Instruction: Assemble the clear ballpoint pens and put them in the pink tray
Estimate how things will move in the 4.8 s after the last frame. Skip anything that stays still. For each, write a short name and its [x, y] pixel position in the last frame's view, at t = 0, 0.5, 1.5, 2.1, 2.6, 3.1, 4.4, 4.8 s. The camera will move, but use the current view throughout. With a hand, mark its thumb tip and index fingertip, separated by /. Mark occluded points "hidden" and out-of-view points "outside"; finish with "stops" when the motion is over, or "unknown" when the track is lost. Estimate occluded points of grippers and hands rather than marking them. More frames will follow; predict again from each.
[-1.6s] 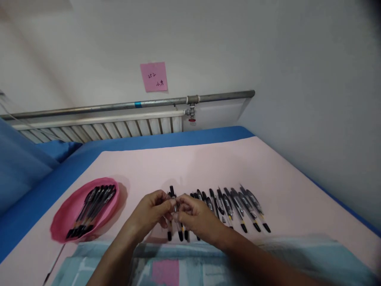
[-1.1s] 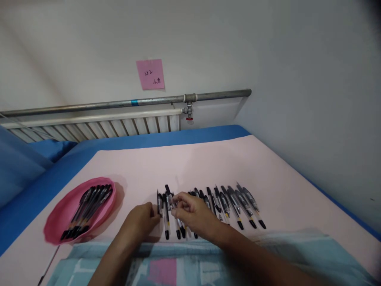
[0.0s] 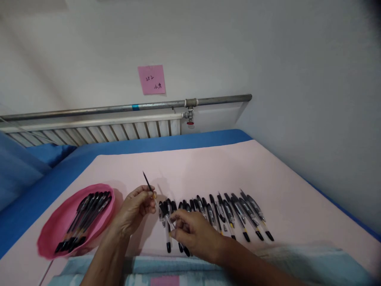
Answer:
clear pen barrel with black grip: [175, 230] [176, 231] [176, 232] [175, 227] [178, 218] stops
thin black ink refill: [150, 188] [148, 188] [150, 190] [168, 214] hidden hidden hidden hidden
left hand: [154, 193]/[152, 189] [154, 192]/[151, 190] [156, 196]/[155, 194] [158, 195]/[159, 195] [157, 222]/[163, 223] [161, 226]/[163, 224] [153, 219]/[150, 221] [151, 222]/[149, 225]
right hand: [174, 233]/[167, 225] [174, 233]/[168, 227] [174, 232]/[168, 227] [176, 228]/[170, 225] [178, 222]/[174, 217] stops

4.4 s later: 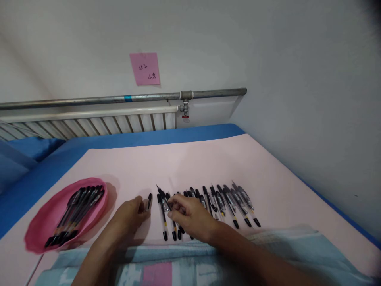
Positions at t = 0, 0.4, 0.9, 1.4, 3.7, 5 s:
clear pen barrel with black grip: [170, 210] [170, 210] [166, 218] [167, 217] [165, 205] [163, 200]
left hand: [147, 211]/[143, 213] [144, 213]/[142, 217] [145, 189]/[144, 186] [147, 189]/[147, 186] [150, 189]/[150, 187] [144, 186]/[143, 185]
right hand: [170, 214]/[165, 206] [170, 213]/[165, 208] [168, 223]/[162, 219] [168, 222]/[162, 218] [169, 218]/[169, 205] [171, 209]/[172, 208]

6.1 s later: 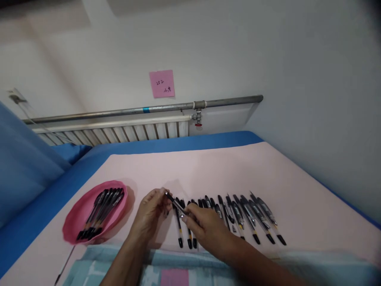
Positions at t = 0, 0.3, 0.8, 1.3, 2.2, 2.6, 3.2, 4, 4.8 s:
clear pen barrel with black grip: [181, 209] [186, 204] [184, 209] [184, 211] [183, 211] [177, 218] [176, 213] [101, 201] [96, 212]
clear and black pen cap: [169, 205] [169, 205] [159, 193] [157, 195] [155, 196] [154, 197] [163, 200] [106, 188] hidden
left hand: [164, 190]/[167, 192] [168, 205]/[166, 206] [165, 195]/[162, 195] [167, 193]/[163, 198] [156, 186]/[160, 186] [151, 187]/[155, 185] [161, 188]/[164, 189] [109, 194]/[109, 199] [173, 218]/[170, 223]
right hand: [187, 216]/[188, 220] [188, 210]/[189, 215] [187, 214]/[187, 220] [187, 216]/[190, 226] [185, 215]/[183, 225] [182, 224]/[187, 236] [183, 221]/[187, 233] [187, 215]/[184, 219] [192, 209]/[189, 212]

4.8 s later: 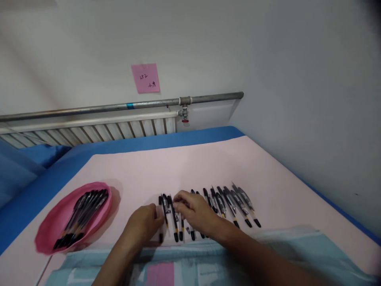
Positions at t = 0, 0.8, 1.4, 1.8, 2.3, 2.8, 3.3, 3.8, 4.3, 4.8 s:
clear pen barrel with black grip: [161, 220] [181, 200] [174, 211] [171, 219] [172, 220] [171, 220] [172, 218] [177, 207] [177, 207] [173, 211]
thin black ink refill: [164, 211] [163, 209] [149, 188] [140, 187] [140, 187] [140, 187] [146, 191] [162, 180] [170, 194] hidden
left hand: [159, 214]/[156, 219] [166, 220]/[160, 223] [153, 198]/[152, 201] [148, 193]/[146, 191] [150, 194]/[148, 192] [149, 193]/[148, 192] [155, 197]/[156, 196] [164, 206]/[166, 206] [166, 213]/[169, 214] [146, 197]/[145, 197]
right hand: [176, 204]/[173, 206] [179, 193]/[182, 202] [174, 210]/[173, 213] [170, 221]/[171, 225] [173, 220]/[173, 224] [173, 220]/[174, 224] [172, 217]/[172, 220] [174, 205]/[172, 205] [174, 205]/[172, 206] [174, 215]/[172, 217]

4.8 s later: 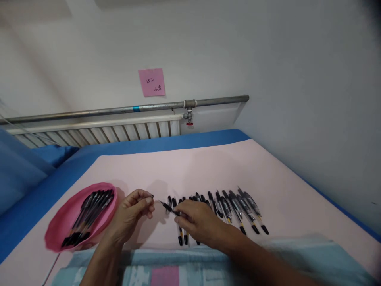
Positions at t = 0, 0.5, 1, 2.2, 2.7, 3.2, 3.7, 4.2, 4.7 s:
clear pen barrel with black grip: [179, 214] [178, 215] [178, 216] [179, 224] [178, 222] stops
small metal pen tip: [152, 196] [158, 204] [161, 203] [164, 199] [164, 199] [162, 197] [164, 201] stops
left hand: [151, 199]/[150, 198] [156, 206]/[156, 206] [161, 201]/[160, 201] [163, 197]/[165, 196] [163, 196]/[166, 196] [162, 194]/[168, 195] [164, 196]/[166, 200] stops

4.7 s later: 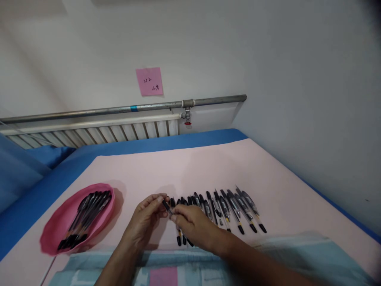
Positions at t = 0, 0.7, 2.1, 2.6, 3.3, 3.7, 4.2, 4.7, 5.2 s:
clear pen barrel with black grip: [176, 220] [177, 225] [173, 217] [174, 213] [76, 214] [75, 219] hidden hidden hidden
clear and black pen cap: [169, 203] [169, 203] [152, 194] [164, 198] [85, 194] hidden hidden hidden hidden
clear pen barrel with black grip: [177, 222] [177, 222] [177, 222] [177, 222] [177, 222] [177, 222] [177, 222] [176, 222] [174, 205]
left hand: [163, 197]/[166, 198] [163, 199]/[164, 202] [151, 196]/[152, 194] [171, 206]/[171, 206] [87, 200]/[86, 202] [90, 204]/[87, 208] unknown
right hand: [173, 216]/[176, 225] [174, 218]/[175, 227] [175, 218]/[176, 225] [176, 218]/[177, 217] [176, 212]/[176, 215] [178, 210]/[178, 215] [183, 202]/[182, 207] [187, 199]/[185, 203] [176, 211]/[175, 210]

